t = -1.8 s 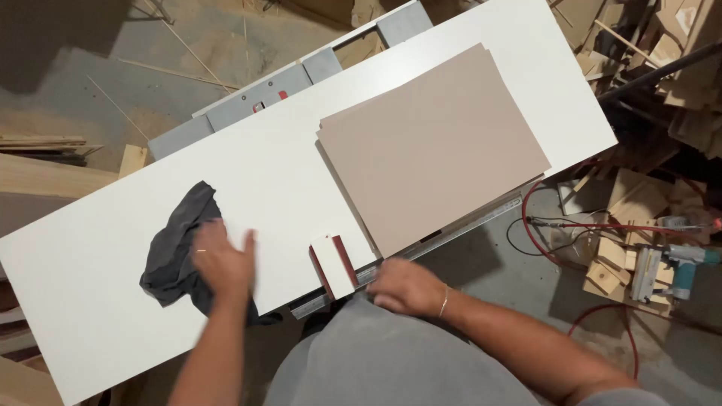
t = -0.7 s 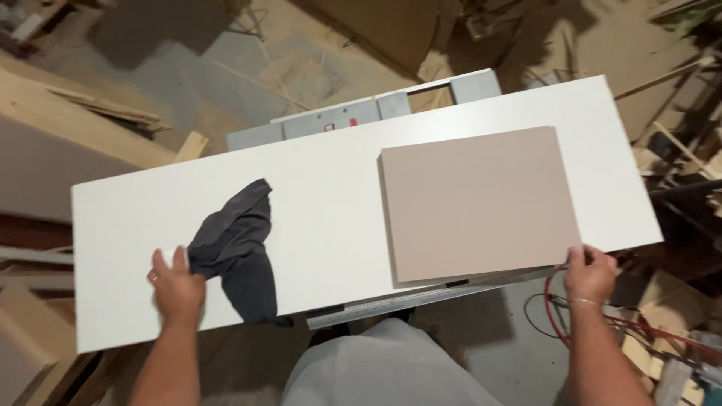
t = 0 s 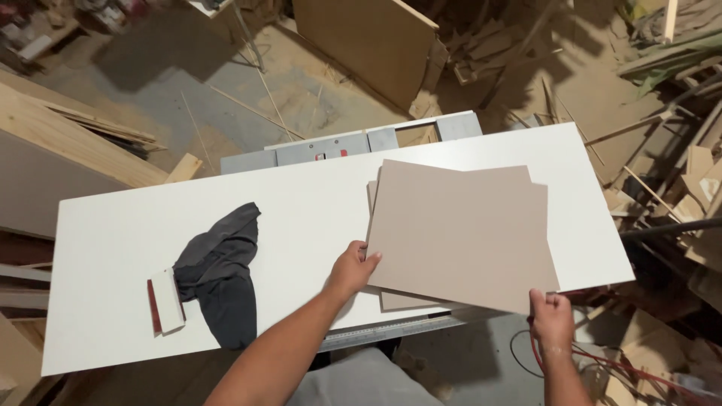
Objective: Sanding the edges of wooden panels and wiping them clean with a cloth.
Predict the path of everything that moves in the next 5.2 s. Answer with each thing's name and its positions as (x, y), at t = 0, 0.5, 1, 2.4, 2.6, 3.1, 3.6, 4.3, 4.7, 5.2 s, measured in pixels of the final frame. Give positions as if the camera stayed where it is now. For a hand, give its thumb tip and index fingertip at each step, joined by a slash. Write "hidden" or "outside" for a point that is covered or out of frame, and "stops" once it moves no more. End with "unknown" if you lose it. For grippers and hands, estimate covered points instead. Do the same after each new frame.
taupe laminated panel: (463, 235) (466, 247) (372, 266) (184, 272) (202, 270) (186, 277) (170, 279) (146, 285) (143, 295) (163, 290)
white sanding block with dark sandpaper: (167, 302) (167, 302) (167, 302) hidden hidden (163, 298) (86, 306) (196, 238) (185, 243) (299, 183)
left hand: (379, 253)/(366, 247) (384, 253)/(366, 267) (273, 290)/(280, 282) (84, 269)/(128, 263) (92, 265)/(138, 259) (174, 319)/(133, 305) (78, 321)/(81, 318) (181, 267)/(177, 226) (169, 270)/(135, 226) (188, 289)/(177, 228)
right hand: (534, 291)/(540, 305) (531, 292)/(532, 316) (483, 301)/(481, 317) (285, 268)/(320, 230) (249, 269)/(236, 241) (231, 269)/(231, 255) (214, 275)/(213, 250) (158, 275)/(110, 220) (174, 269)/(147, 229) (279, 214)/(270, 175)

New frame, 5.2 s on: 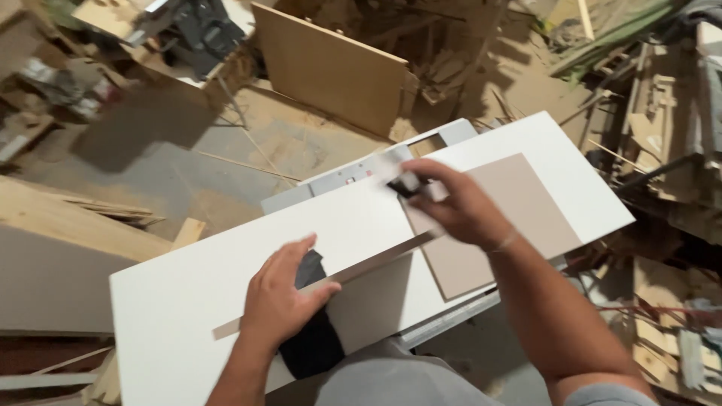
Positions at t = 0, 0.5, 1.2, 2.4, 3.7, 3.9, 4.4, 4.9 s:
white sanding block with dark sandpaper: (404, 180) (464, 222) (457, 220) (467, 208) (460, 216) (471, 217) (465, 221) (450, 225)
left hand: (337, 286)/(314, 239) (337, 292)/(335, 275) (401, 263)/(385, 260) (395, 259)/(386, 235) (398, 261)/(382, 254) (395, 261)/(373, 263) stops
right hand: (410, 200)/(404, 169) (466, 235)/(462, 212) (463, 241)/(464, 223) (466, 225)/(473, 195) (461, 233)/(464, 209) (471, 231)/(475, 209) (466, 236)/(472, 213) (454, 239)/(453, 221)

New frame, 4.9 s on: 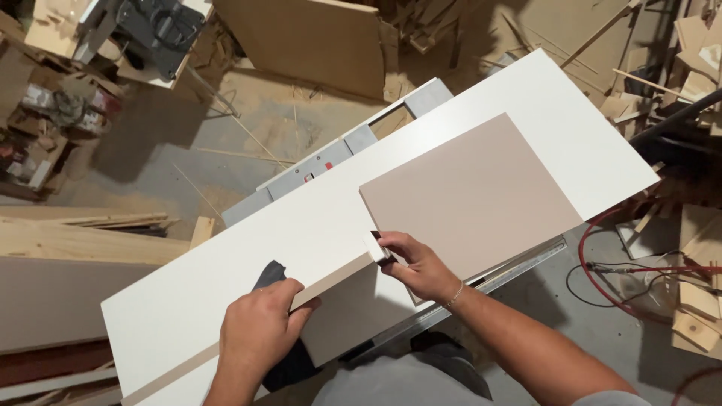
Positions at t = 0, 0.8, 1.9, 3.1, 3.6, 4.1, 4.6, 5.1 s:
taupe laminated panel: (250, 329) (248, 324) (249, 340) (243, 343) (120, 316) (169, 356) (204, 323) (200, 323)
white sanding block with dark sandpaper: (377, 248) (377, 249) (432, 241) (445, 233) (446, 242) (454, 252) (356, 271) (348, 269)
left hand: (311, 305)/(294, 299) (309, 299)/(295, 278) (222, 348)/(216, 402) (206, 388)/(210, 390) (80, 345)/(84, 353) (197, 341)/(176, 342) (275, 307)/(263, 300) (287, 293)/(285, 291)
right hand: (383, 264)/(378, 245) (384, 266)/(377, 244) (433, 246)/(436, 226) (446, 233)/(451, 217) (448, 240)/(453, 224) (455, 253)/(461, 235) (354, 290)/(356, 260) (343, 292)/(350, 268)

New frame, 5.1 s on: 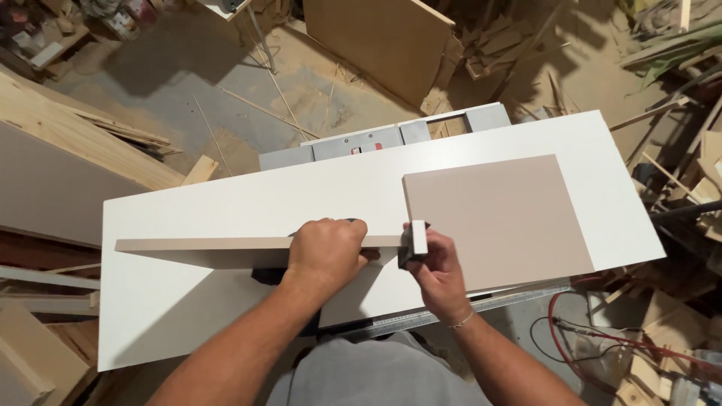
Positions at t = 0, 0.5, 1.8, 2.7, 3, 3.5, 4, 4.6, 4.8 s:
taupe laminated panel: (263, 248) (255, 254) (269, 257) (279, 260) (280, 260) (278, 263) (283, 260) (260, 261) (248, 276)
white sanding block with dark sandpaper: (415, 244) (417, 241) (409, 260) (403, 252) (426, 241) (420, 242) (425, 241) (443, 257) (466, 265)
left hand: (349, 247)/(351, 244) (353, 255)/(350, 248) (401, 242)/(367, 250) (356, 268)/(353, 252) (357, 269)/(353, 251) (355, 269)/(353, 253) (372, 274)/(354, 252) (390, 267)/(369, 256) (324, 279)/(314, 265)
right hand: (403, 263)/(419, 243) (410, 261)/(424, 238) (406, 276)/(414, 257) (403, 274)/(410, 253) (427, 263)/(434, 237) (421, 261)/(426, 242) (420, 258)/(426, 238) (443, 265)/(449, 244) (466, 271)/(469, 252)

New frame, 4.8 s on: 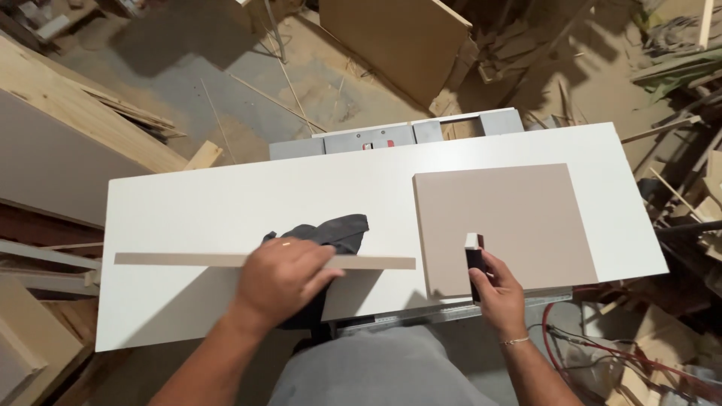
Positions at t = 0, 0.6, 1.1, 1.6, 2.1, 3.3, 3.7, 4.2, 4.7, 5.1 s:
taupe laminated panel: (265, 261) (263, 281) (267, 257) (299, 283) (313, 280) (314, 280) (318, 280) (312, 280) stops
white sanding block with dark sandpaper: (475, 265) (470, 282) (477, 365) (467, 379) (425, 401) (266, 353) (391, 337) (392, 338) (217, 363) (366, 337)
left hand: (341, 269)/(331, 255) (222, 288)/(202, 289) (208, 292)/(213, 282) (265, 340)/(284, 326) (307, 328)/(314, 284) (316, 291)/(334, 251) stops
right hand: (475, 271)/(479, 252) (466, 287)/(476, 269) (472, 367)/(486, 352) (461, 381)/(476, 364) (423, 394)/(438, 378) (254, 355)/(269, 355) (375, 340)/(394, 343) (382, 342)/(397, 343) (212, 368)/(214, 362) (369, 341)/(363, 341)

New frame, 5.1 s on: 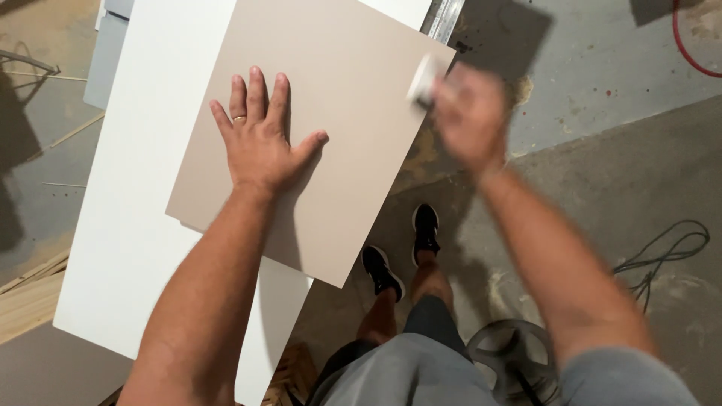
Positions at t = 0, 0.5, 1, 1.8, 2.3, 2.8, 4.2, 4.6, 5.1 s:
white sanding block with dark sandpaper: (428, 83) (364, 226) (354, 264) (448, 86) (445, 79) (429, 114) (326, 337) (404, 145) (455, 72)
right hand: (436, 79)/(430, 96) (358, 232)/(362, 244) (361, 273)/(349, 266) (453, 72)/(467, 60) (452, 60)/(471, 48) (427, 100)/(444, 96) (329, 348)/(322, 343) (402, 147)/(408, 160) (461, 55)/(475, 49)

